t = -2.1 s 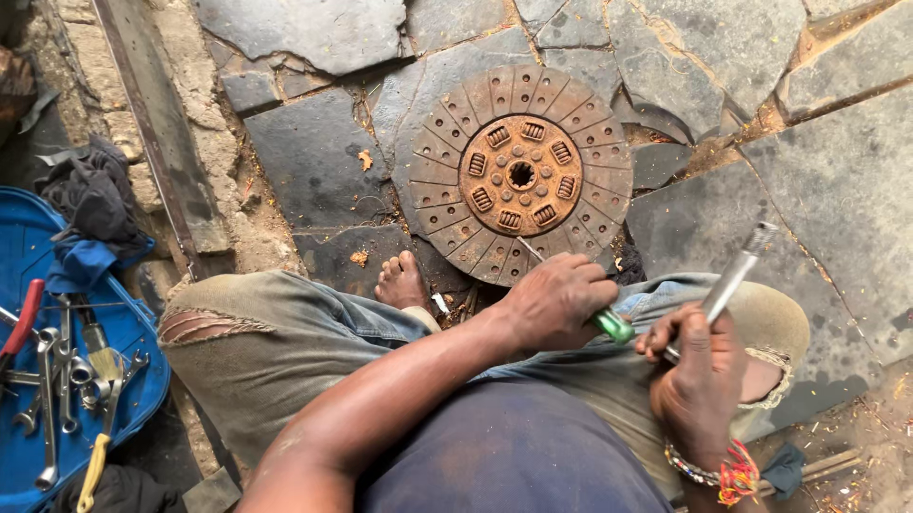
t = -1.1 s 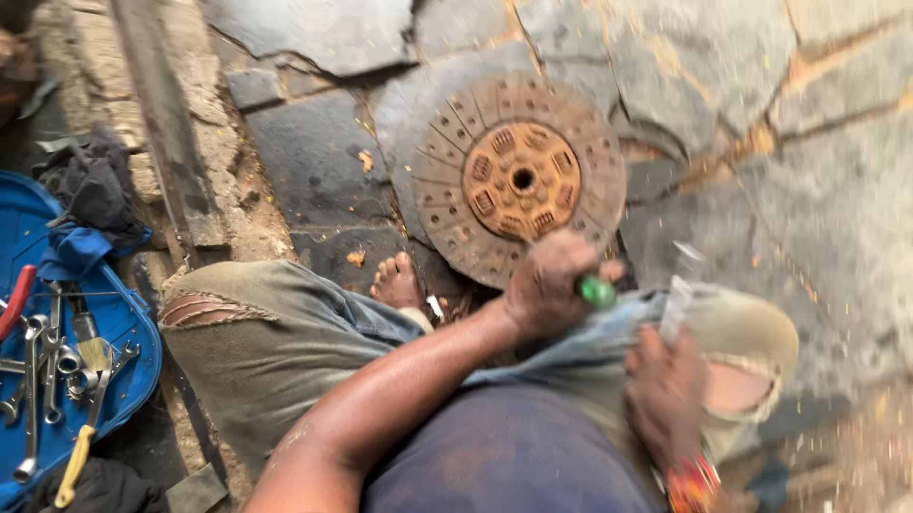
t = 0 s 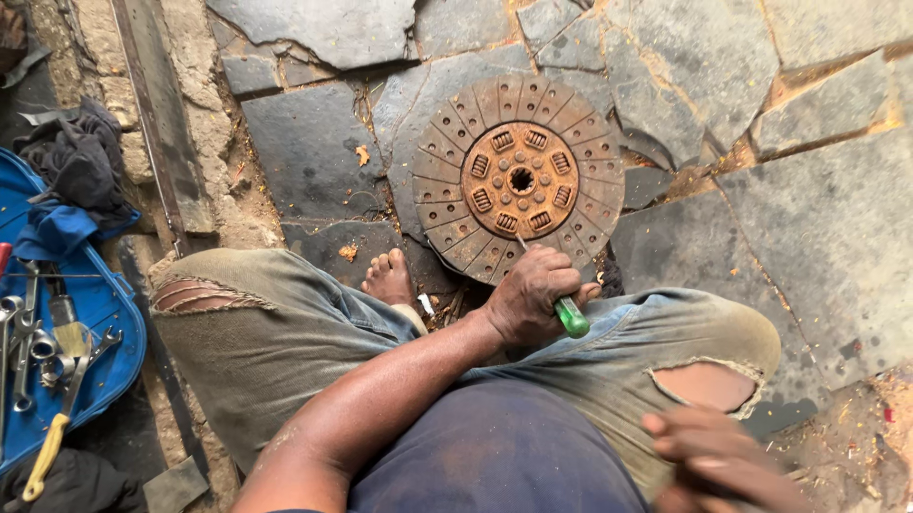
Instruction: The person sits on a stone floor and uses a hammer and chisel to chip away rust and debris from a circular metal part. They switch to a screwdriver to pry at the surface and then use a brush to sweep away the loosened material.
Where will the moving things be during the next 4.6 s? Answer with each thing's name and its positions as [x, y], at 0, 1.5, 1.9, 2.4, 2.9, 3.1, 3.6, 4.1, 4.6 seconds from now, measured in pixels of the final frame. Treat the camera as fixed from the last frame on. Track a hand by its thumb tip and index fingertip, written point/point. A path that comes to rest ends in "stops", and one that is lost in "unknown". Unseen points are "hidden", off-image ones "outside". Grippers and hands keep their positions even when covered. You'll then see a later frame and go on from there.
large steel hex bolt: [720, 493] [649, 341] [595, 318] [660, 346] [656, 322] [651, 322] [656, 328] [786, 406] [646, 344]
left hand: [593, 296]/[560, 300] [593, 302]/[557, 302] [588, 303]/[561, 299] [595, 292]/[560, 294] [599, 307]/[567, 303] [589, 314]/[583, 291] [583, 313]/[585, 297] [594, 313]/[570, 299] [591, 305]/[574, 296]
right hand: [675, 396]/[689, 374] [632, 348]/[629, 357] [595, 343]/[605, 337] [640, 363]/[640, 369] [630, 329]/[629, 340] [634, 330]/[626, 343] [637, 340]/[625, 351] [708, 410]/[693, 397] [615, 347]/[620, 357]

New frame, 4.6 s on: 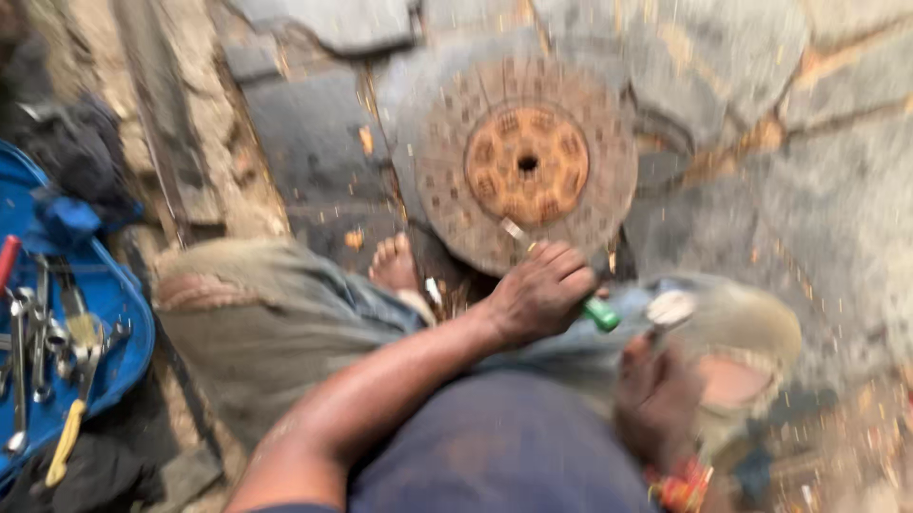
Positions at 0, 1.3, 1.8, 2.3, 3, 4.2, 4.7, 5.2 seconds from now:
green-handled screwdriver: [568, 284] [578, 284] [575, 282] [566, 280] [553, 278] [546, 288] [553, 292] [555, 293]
large steel hex bolt: [656, 339] [647, 326] [686, 332] [646, 333] hidden [612, 339] [649, 330] [699, 370]
left hand: [600, 300]/[582, 290] [596, 310]/[603, 291] [596, 309]/[604, 286] [591, 306]/[586, 293] [580, 294]/[569, 288] [577, 301]/[561, 293] [582, 313]/[576, 307] [582, 314]/[578, 309]
right hand: [624, 342]/[629, 353] [631, 342]/[625, 347] [670, 349]/[659, 356] [628, 345]/[628, 354] [630, 380]/[657, 379] [588, 341]/[600, 346] [628, 332]/[629, 348] [653, 374]/[655, 378]

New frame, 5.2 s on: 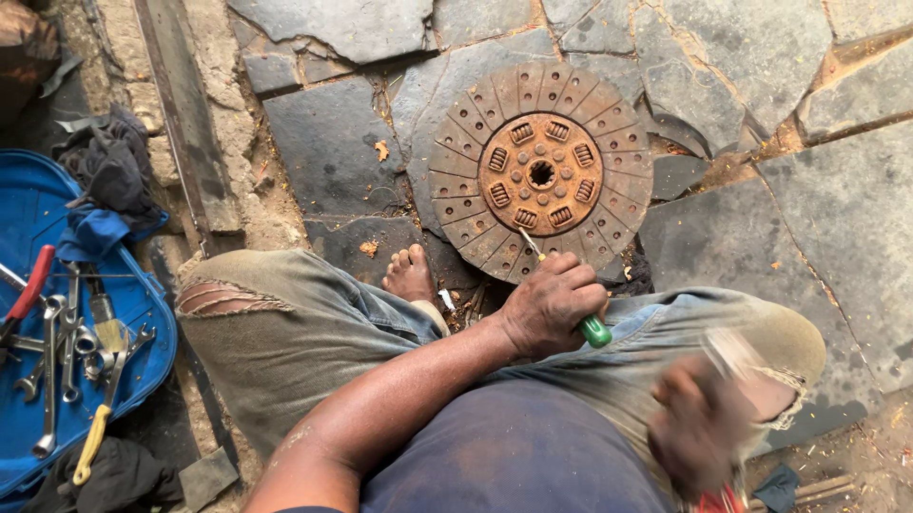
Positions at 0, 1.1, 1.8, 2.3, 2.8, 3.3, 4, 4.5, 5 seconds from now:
green-handled screwdriver: [569, 294] [566, 288] [568, 290] [551, 265] [546, 265] [538, 258] [399, 143] [434, 157] [485, 177]
large steel hex bolt: [718, 373] [661, 345] [656, 336] [602, 326] [635, 331] [627, 310] [631, 251] [627, 250] [676, 245]
left hand: [596, 314]/[592, 310] [591, 313]/[585, 308] [597, 317]/[589, 310] [595, 295]/[573, 285] [578, 290]/[562, 282] [568, 268]/[549, 269] [443, 139]/[425, 153] [470, 160]/[452, 156] [516, 193]/[516, 175]
right hand: [669, 376]/[672, 381] [644, 358]/[644, 369] [639, 338]/[650, 346] [615, 347]/[622, 353] [622, 341]/[634, 349] [607, 318]/[620, 326] [619, 272]/[617, 270] [618, 257]/[616, 250] [675, 246]/[662, 248]

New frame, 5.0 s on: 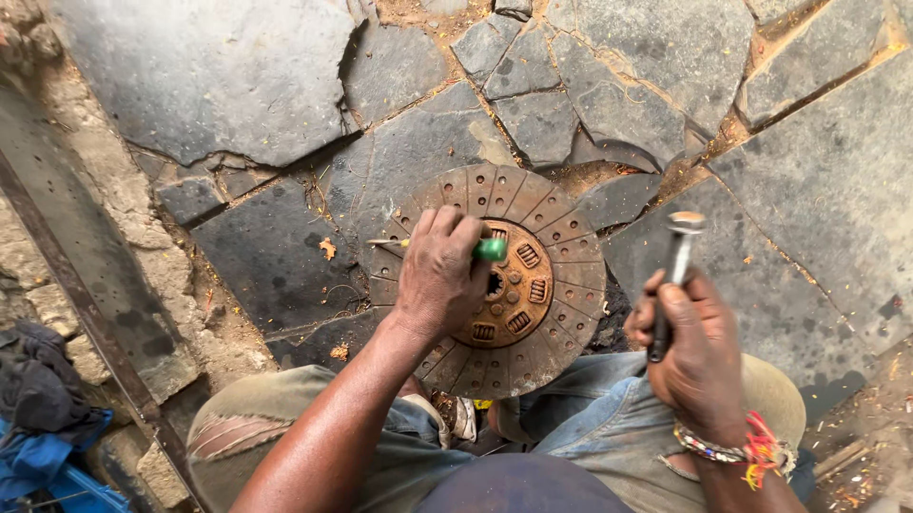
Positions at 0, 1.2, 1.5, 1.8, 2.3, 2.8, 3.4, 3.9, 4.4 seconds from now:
green-handled screwdriver: [449, 248] [573, 291] [572, 276] [576, 269] [580, 279] [576, 276] [573, 285] [579, 279] [582, 296]
large steel hex bolt: [672, 285] [658, 316] [652, 312] [807, 427] [683, 310] [786, 435] [642, 312] [808, 407] [654, 311]
left hand: [487, 255]/[483, 239] [595, 312]/[600, 300] [599, 299]/[598, 293] [603, 292]/[603, 285] [606, 309]/[602, 299] [606, 296]/[593, 289] [607, 319]/[597, 306] [607, 301]/[593, 295] [615, 328]/[607, 318]
right hand: [671, 288]/[658, 289] [637, 328]/[631, 335] [641, 331]/[635, 340] [757, 386]/[715, 370] [662, 327]/[651, 340] [706, 401]/[683, 378] [629, 327]/[618, 340] [737, 408]/[695, 394] [640, 325]/[629, 342]

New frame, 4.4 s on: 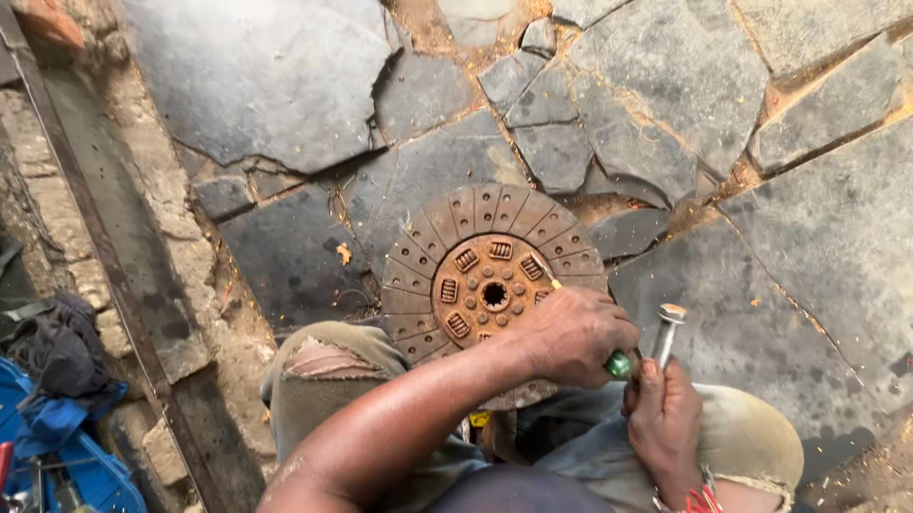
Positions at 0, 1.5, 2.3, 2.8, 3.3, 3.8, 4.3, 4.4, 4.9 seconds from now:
green-handled screwdriver: [586, 323] [557, 278] [543, 354] [463, 383] outside [124, 494] hidden hidden hidden
large steel hex bolt: [662, 348] [622, 338] [612, 338] [534, 358] [288, 475] outside hidden hidden hidden
yellow-handled knife: hidden hidden hidden [208, 492] [208, 492] outside outside outside [467, 325]
left hand: [617, 359]/[609, 348] [605, 319]/[600, 306] [563, 359]/[556, 355] [481, 382]/[456, 334] [174, 500]/[221, 501] [126, 501]/[114, 490] outside outside [426, 330]/[416, 305]
right hand: [646, 360]/[635, 377] [620, 362]/[629, 375] [597, 361]/[591, 347] [534, 406]/[525, 372] [376, 461]/[365, 434] [412, 408]/[403, 392] [394, 467]/[388, 451] [365, 496]/[351, 469] [556, 393]/[536, 344]

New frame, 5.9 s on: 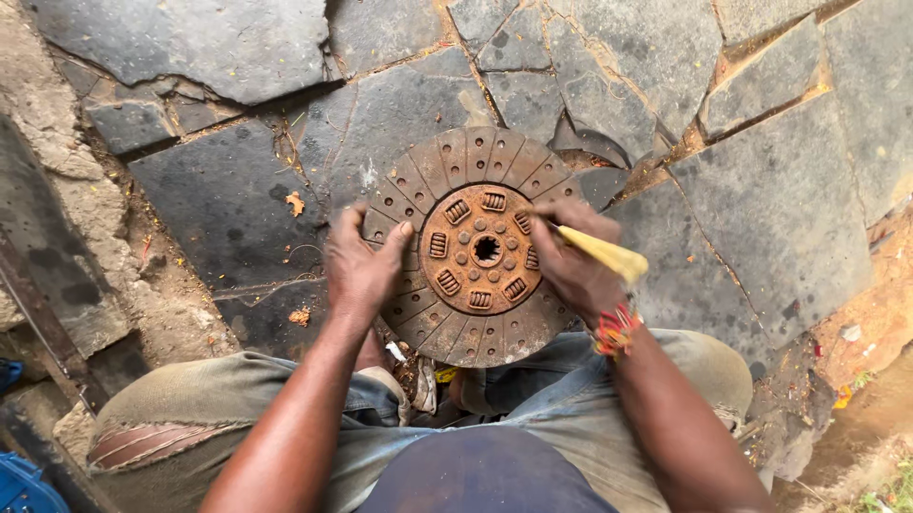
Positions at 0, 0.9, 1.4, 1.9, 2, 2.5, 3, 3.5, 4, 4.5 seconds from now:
yellow-handled knife: [573, 238] [547, 282] [549, 240] [537, 272] [541, 272] [527, 292] [552, 271] [528, 307] [541, 273] [525, 290]
left hand: [405, 223]/[366, 206] [410, 226]/[381, 216] [412, 224]/[387, 215] [414, 224]/[388, 211] [415, 224]/[385, 213] [414, 223]/[391, 219] [414, 223]/[390, 211] stops
right hand: [537, 219]/[537, 211] [523, 240]/[516, 237] [503, 247]/[497, 243] [503, 252]/[500, 243] [503, 245]/[502, 234] [506, 262]/[496, 250] [501, 251]/[498, 239] [499, 264]/[493, 259] [485, 274]/[480, 273] [490, 262]/[485, 260]

